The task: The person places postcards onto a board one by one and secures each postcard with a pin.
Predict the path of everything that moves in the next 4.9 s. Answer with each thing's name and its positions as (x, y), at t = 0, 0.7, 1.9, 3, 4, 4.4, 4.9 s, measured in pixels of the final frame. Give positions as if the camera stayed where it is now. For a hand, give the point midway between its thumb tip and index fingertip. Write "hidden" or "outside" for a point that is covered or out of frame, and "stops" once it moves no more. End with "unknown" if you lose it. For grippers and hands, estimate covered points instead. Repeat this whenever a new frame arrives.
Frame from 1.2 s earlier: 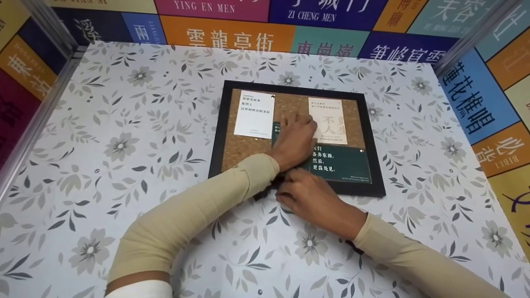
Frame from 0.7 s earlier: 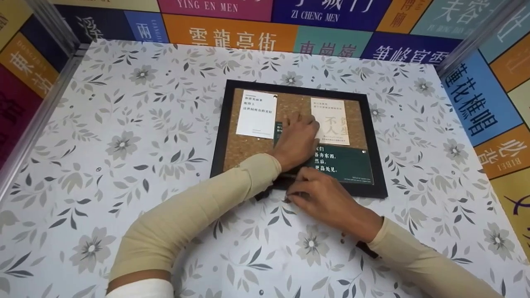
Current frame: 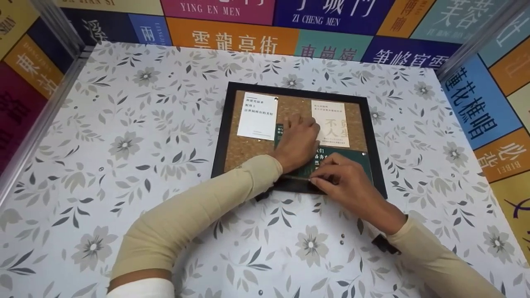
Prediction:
small gold push pin: (310, 179) (326, 170) (346, 139) (348, 124) (346, 117) (346, 114) (346, 110)
right hand: (317, 177) (332, 164) (351, 135) (354, 121) (353, 115) (352, 112) (351, 107)

